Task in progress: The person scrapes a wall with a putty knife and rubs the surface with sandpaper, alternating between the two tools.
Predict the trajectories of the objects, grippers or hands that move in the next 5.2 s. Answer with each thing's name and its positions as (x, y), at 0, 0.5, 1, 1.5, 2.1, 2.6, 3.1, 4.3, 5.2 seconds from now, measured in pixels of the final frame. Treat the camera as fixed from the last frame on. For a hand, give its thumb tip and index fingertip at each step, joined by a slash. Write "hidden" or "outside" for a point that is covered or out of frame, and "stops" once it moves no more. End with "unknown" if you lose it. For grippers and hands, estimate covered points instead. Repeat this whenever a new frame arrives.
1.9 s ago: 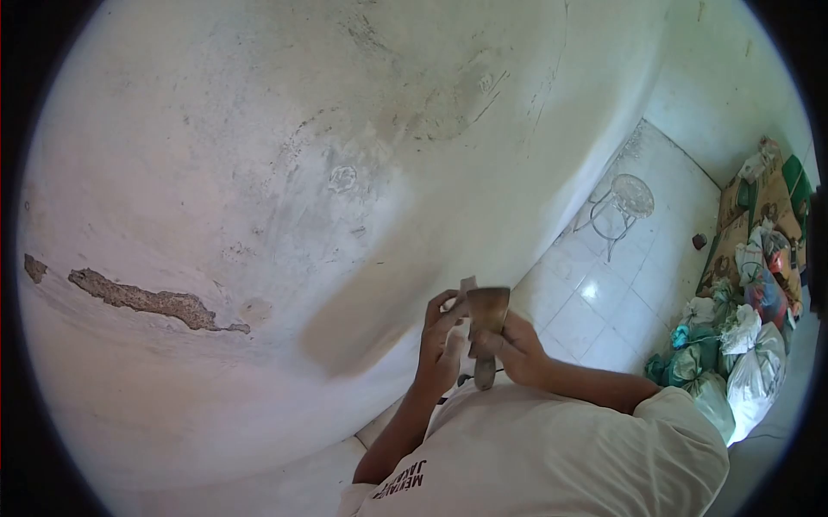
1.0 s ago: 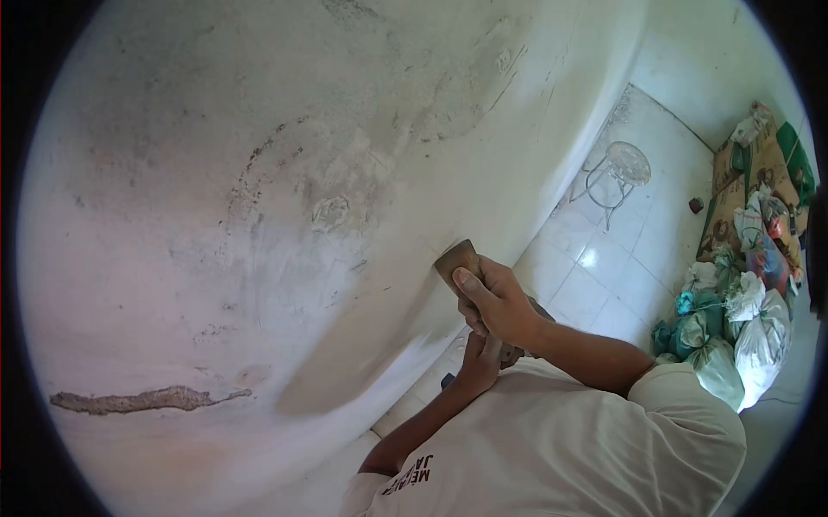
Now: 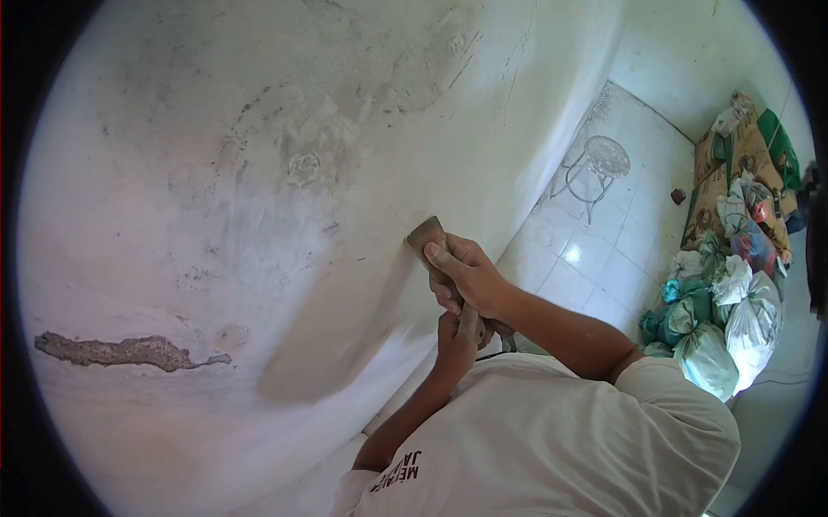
metal putty knife: (435, 252) (428, 227) (439, 246) (440, 245) (420, 236) (435, 243) (439, 236) (440, 248) (438, 237)
piece of sandpaper: (498, 328) (495, 313) (503, 328) (513, 288) (507, 264) (504, 319) (518, 282) (506, 327) (512, 307)
left hand: (471, 298)/(482, 320) (469, 282)/(480, 298) (469, 293)/(480, 293) (476, 291)/(483, 281) (467, 281)/(481, 281) (470, 288)/(478, 288) (483, 294)/(490, 291) (469, 291)/(474, 281) (478, 296)/(484, 293)
right hand: (431, 241)/(432, 265) (424, 221)/(425, 246) (434, 237)/(434, 256) (435, 233)/(437, 255) (416, 230)/(422, 250) (429, 232)/(435, 258) (429, 227)/(437, 251) (432, 235)/(438, 258) (430, 227)/(436, 253)

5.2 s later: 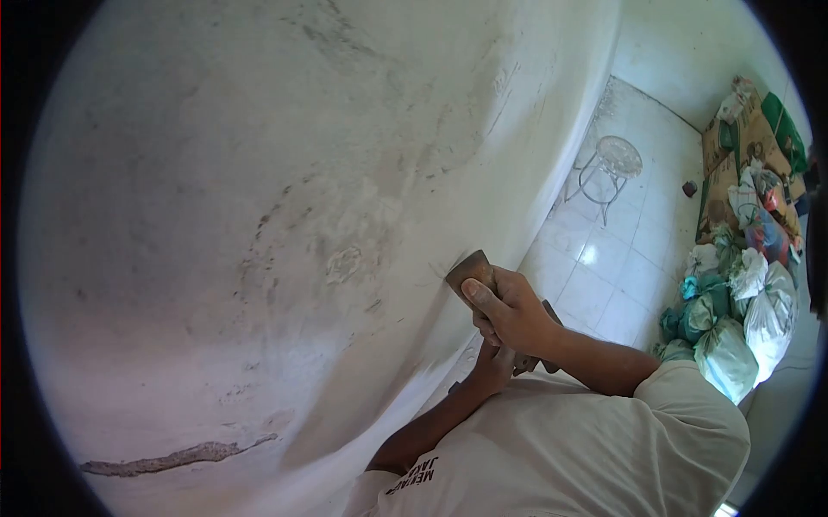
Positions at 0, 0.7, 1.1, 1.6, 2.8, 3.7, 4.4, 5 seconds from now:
metal putty knife: (476, 287) (462, 271) (472, 299) (471, 293) (480, 299) (484, 311) (486, 310) (477, 300)
piece of sandpaper: (546, 340) (537, 360) (542, 366) (547, 361) (546, 359) (551, 366) (558, 370) (554, 358)
right hand: (468, 279)/(474, 303) (456, 270)/(463, 296) (467, 287)/(472, 313) (464, 282)/(473, 307) (470, 291)/(482, 315) (470, 297)/(484, 318) (474, 299)/(485, 320) (468, 287)/(478, 314)

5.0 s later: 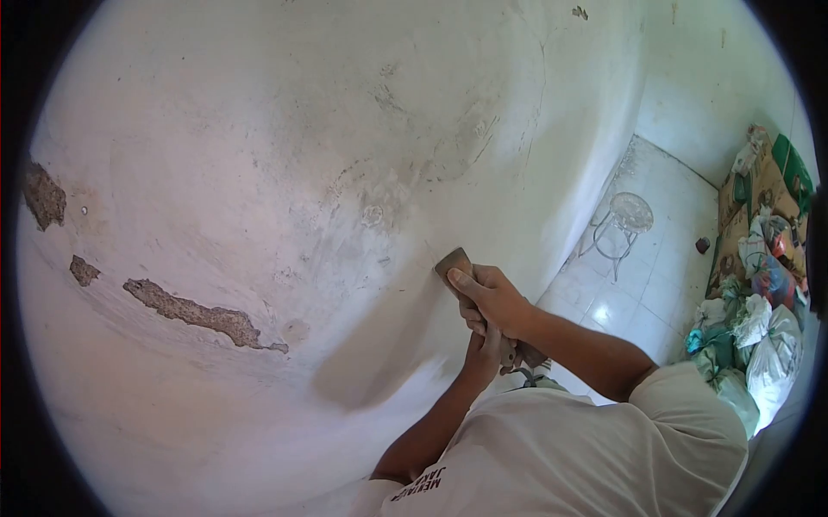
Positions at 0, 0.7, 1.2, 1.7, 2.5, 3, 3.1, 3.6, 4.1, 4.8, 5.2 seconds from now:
metal putty knife: (461, 280) (465, 284) (467, 284) (478, 290) (471, 277) (469, 277) (478, 281) (462, 275) (459, 269) (465, 264) (465, 274)
left hand: (493, 317)/(507, 323) (497, 317)/(511, 329) (499, 316)/(513, 325) (500, 317)/(512, 325) (503, 310)/(513, 317) (502, 311)/(516, 320) (503, 314)/(517, 323) (495, 310)/(507, 315) stops

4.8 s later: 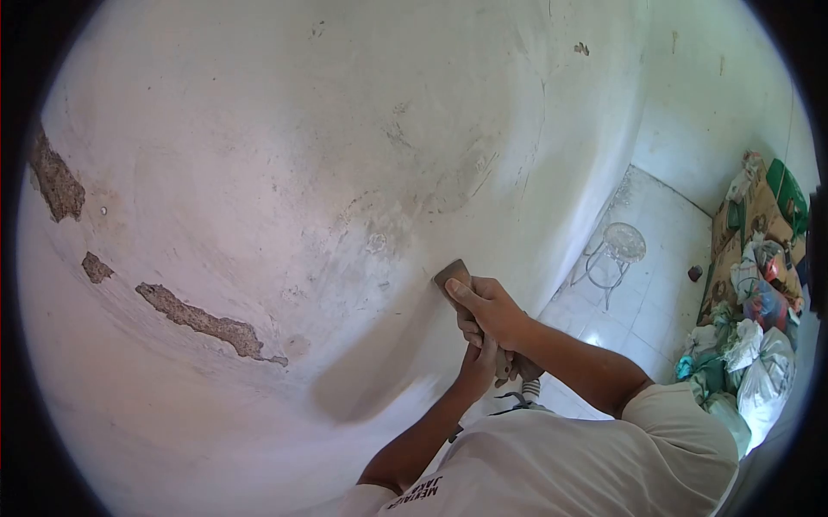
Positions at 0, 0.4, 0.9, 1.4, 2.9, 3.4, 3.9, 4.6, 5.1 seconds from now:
metal putty knife: (459, 291) (459, 300) (466, 316) (454, 305) (455, 295) (463, 313) (462, 289) (458, 282) (466, 298)
piece of sandpaper: (525, 366) (525, 372) (530, 385) (524, 373) (516, 365) (529, 380) (529, 363) (526, 357) (530, 372)
right hand: (452, 282)/(463, 308) (449, 291)/(459, 317) (454, 302)/(465, 327) (446, 295)/(455, 319) (447, 288)/(458, 312) (451, 297)/(463, 323) (454, 276)/(463, 303) (453, 275)/(466, 302) (456, 286)/(467, 314)

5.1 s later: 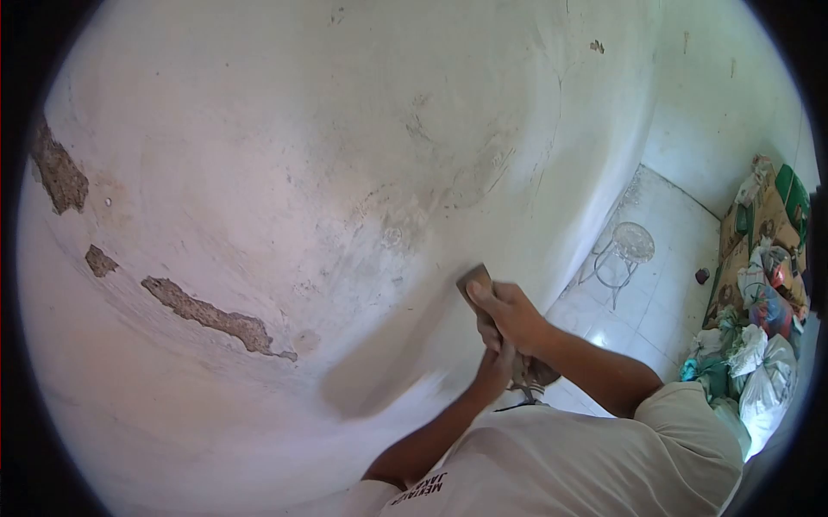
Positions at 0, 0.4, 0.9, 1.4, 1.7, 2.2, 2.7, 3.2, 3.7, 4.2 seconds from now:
left hand: (508, 327)/(522, 340) (510, 334)/(522, 340) (508, 322)/(522, 336) (510, 324)/(522, 338) (509, 320)/(522, 333) (511, 318)/(525, 331) (503, 325)/(517, 332) (504, 327)/(517, 339) (510, 324)/(520, 329) (499, 325)/(505, 321)

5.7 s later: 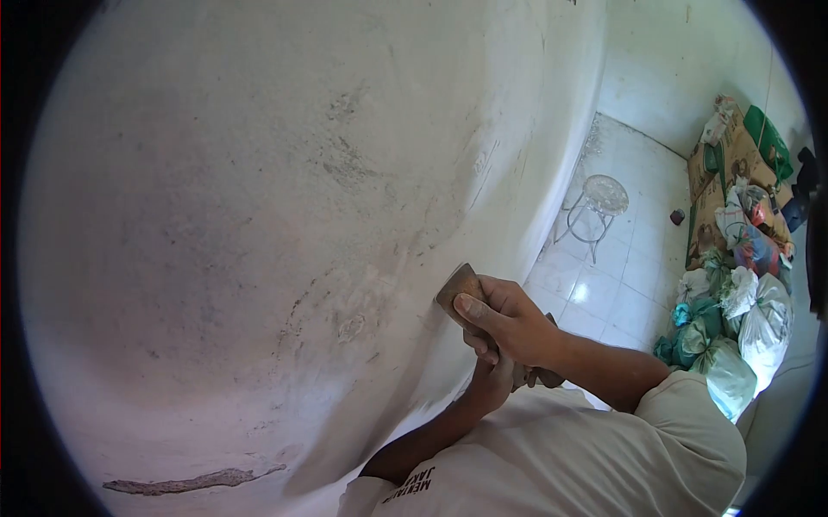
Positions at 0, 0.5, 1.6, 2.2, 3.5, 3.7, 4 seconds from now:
metal putty knife: (468, 306) (470, 310) (464, 314) (465, 323) stops
piece of sandpaper: (546, 375) (549, 383) (553, 385) (540, 387) (538, 388) (541, 389) (545, 394)
right hand: (461, 296)/(463, 318) (462, 296)/(462, 319) (456, 301)/(464, 327) (459, 316)/(458, 330) (453, 320)/(460, 334) (451, 319)/(459, 334) (450, 309)/(458, 331)

